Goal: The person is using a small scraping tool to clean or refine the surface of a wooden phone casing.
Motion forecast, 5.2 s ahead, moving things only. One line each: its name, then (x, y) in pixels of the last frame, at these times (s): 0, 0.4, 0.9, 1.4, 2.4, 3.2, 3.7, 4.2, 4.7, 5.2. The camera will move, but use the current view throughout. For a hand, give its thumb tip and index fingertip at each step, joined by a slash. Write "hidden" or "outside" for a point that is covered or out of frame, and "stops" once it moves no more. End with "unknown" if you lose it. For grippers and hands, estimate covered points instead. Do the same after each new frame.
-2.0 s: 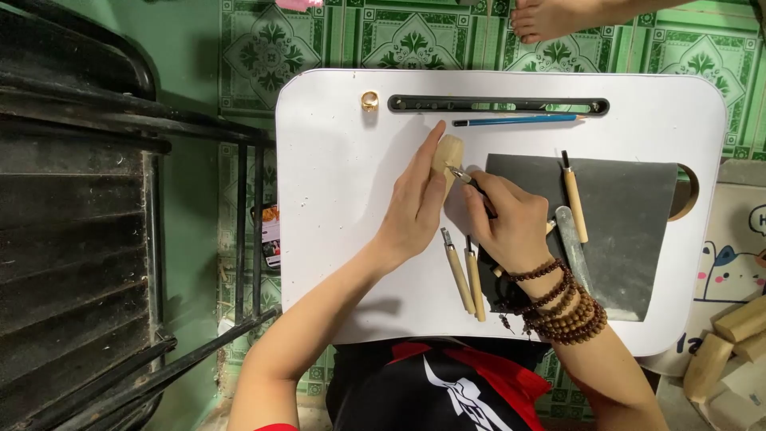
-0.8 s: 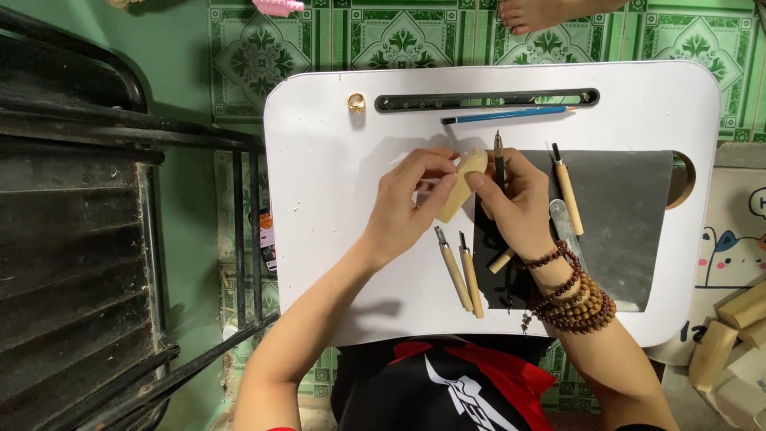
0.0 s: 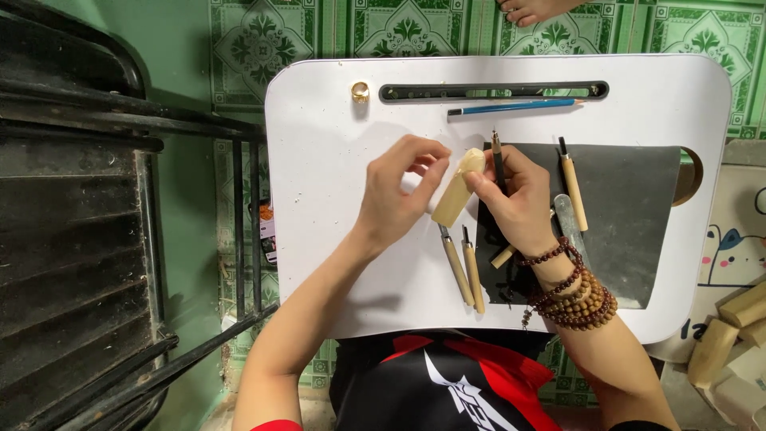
pale wooden block: (458, 187) (459, 187) (469, 183) (465, 185) (468, 188) (463, 184) (465, 185) (466, 188) (467, 186) (474, 181)
black-handled scraping tool with metal tip: (498, 164) (498, 161) (506, 155) (500, 154) (507, 159) (499, 155) (501, 156) (503, 159) (504, 155) (511, 151)
smartphone with lit screen: (267, 232) (267, 232) (267, 232) (267, 232) (277, 224) (275, 224) (276, 226) (280, 253) (284, 264) (286, 271)
left hand: (448, 163)/(450, 155) (454, 171)/(452, 168) (378, 166)/(384, 139) (273, 259)/(276, 249) (297, 220)/(258, 210) (317, 239)/(281, 222) (314, 249)/(273, 226) (309, 265)/(274, 243) (304, 263)/(272, 245) (298, 272)/(271, 256)
right hand: (470, 171)/(476, 164) (469, 170)/(476, 165) (484, 165)/(499, 182) (478, 166)/(499, 192) (484, 168)/(489, 182) (475, 164)/(487, 178) (479, 167)/(490, 180) (478, 169)/(489, 176) (478, 170)/(496, 189) (486, 164)/(499, 176)

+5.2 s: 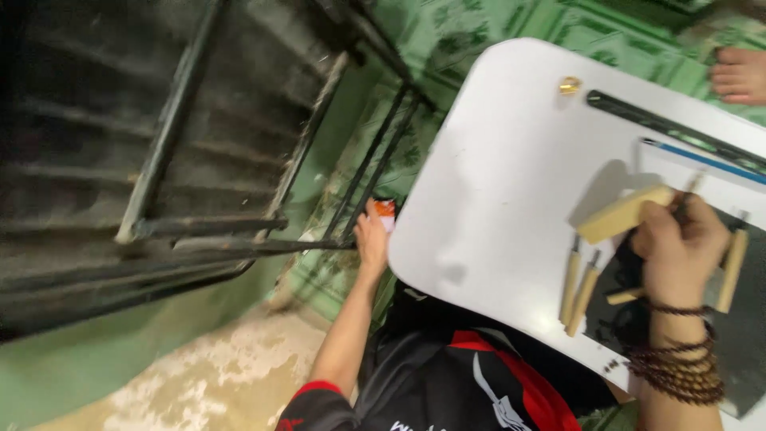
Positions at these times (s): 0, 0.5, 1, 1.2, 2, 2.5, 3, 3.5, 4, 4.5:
pale wooden block: (625, 213) (620, 217) (661, 237) (663, 245) (531, 221) (577, 216) (619, 190) (636, 176) stops
black-handled scraping tool with metal tip: (686, 201) (676, 201) (740, 224) (749, 237) (578, 212) (668, 222) (673, 212) (654, 209) (645, 207) (642, 204)
smartphone with lit screen: (384, 217) hidden hidden hidden (374, 247) (374, 247) hidden hidden hidden hidden
left hand: (385, 225)/(369, 200) (399, 253)/(376, 222) (388, 268)/(382, 244) (412, 284)/(405, 262) (546, 219)/(564, 199) (602, 190)/(595, 198) (629, 159)/(652, 163) (662, 201)/(666, 154) (670, 203)/(673, 160) (663, 201)/(669, 162)
right hand: (648, 203)/(656, 220) (649, 206)/(649, 210) (720, 234)/(685, 211) (715, 247)/(686, 220) (558, 216)/(541, 205) (666, 223)/(628, 214) (675, 214)/(666, 199) (654, 208)/(647, 201) (651, 213)/(635, 209) (647, 213)/(631, 212)

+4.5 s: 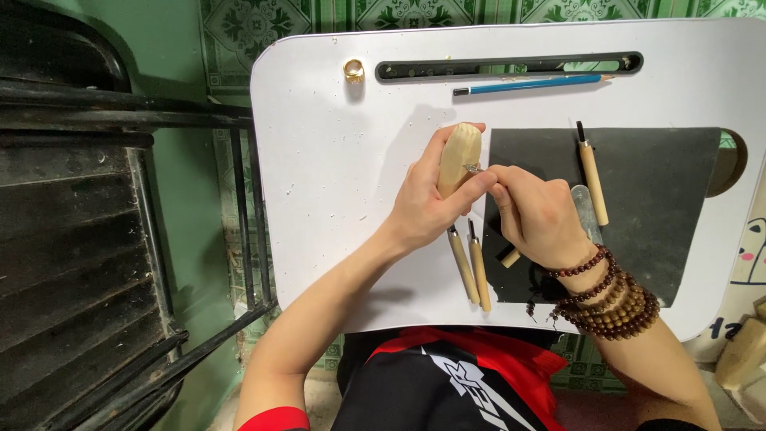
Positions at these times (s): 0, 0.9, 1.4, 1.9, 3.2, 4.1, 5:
black-handled scraping tool with metal tip: (486, 172) (486, 171) (500, 174) (492, 173) (498, 165) (507, 161) (503, 169)
left hand: (490, 178)/(481, 129) (486, 172)/(482, 141) (427, 139)/(481, 133) (443, 146)/(470, 112) (432, 137)/(459, 108) (432, 139)/(470, 117) (484, 180)/(477, 119)
right hand: (493, 181)/(482, 182) (489, 180)/(479, 176) (496, 176)/(491, 172) (486, 175)/(482, 158) (496, 169)/(492, 156) (508, 165)/(502, 155) (499, 172)/(498, 163)

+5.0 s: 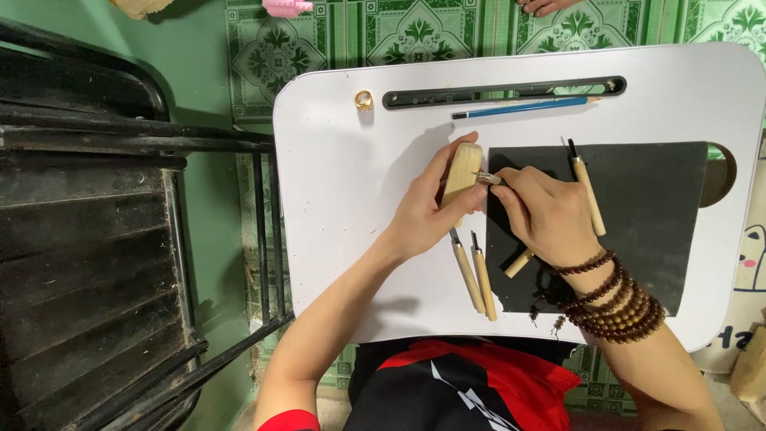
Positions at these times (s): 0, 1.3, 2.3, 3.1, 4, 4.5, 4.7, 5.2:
left hand: (480, 191)/(473, 137) (479, 186)/(467, 162) (479, 186)/(466, 163) (480, 186)/(465, 177) (479, 186)/(466, 175) (481, 189)/(466, 179) (481, 185)/(462, 179) (480, 181)/(458, 182)

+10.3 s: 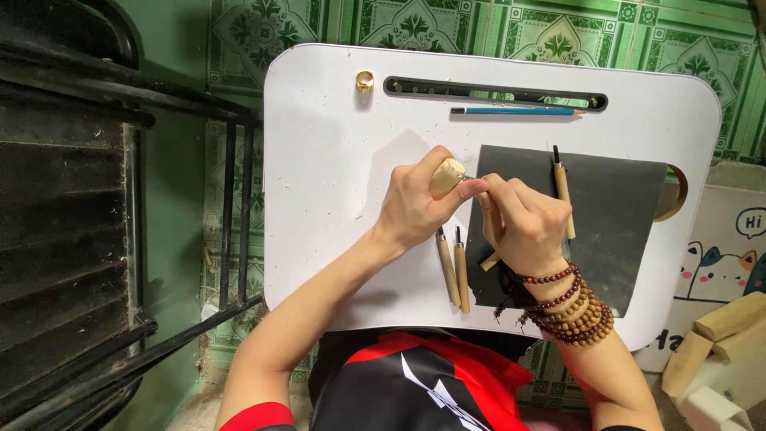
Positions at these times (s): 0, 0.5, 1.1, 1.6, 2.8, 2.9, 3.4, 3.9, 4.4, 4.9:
pale wooden block: (445, 178) (450, 173) (443, 162) stops
black-handled scraping tool with metal tip: (480, 181) (499, 174) (503, 161) (499, 162) (489, 170) (487, 172) (485, 170) (480, 169) stops
left hand: (482, 183)/(450, 183) (484, 178)/(463, 169) (414, 135)/(458, 118) (415, 137)/(460, 120) (465, 172)/(458, 147) (467, 174)/(457, 145) (479, 181)/(466, 152) (476, 171)/(462, 150) stops
right hand: (484, 187)/(481, 181) (499, 176)/(492, 172) (500, 165)/(501, 158) (494, 166)/(493, 156) (480, 169)/(478, 159) (480, 172)/(477, 163) (480, 172)/(477, 166) stops

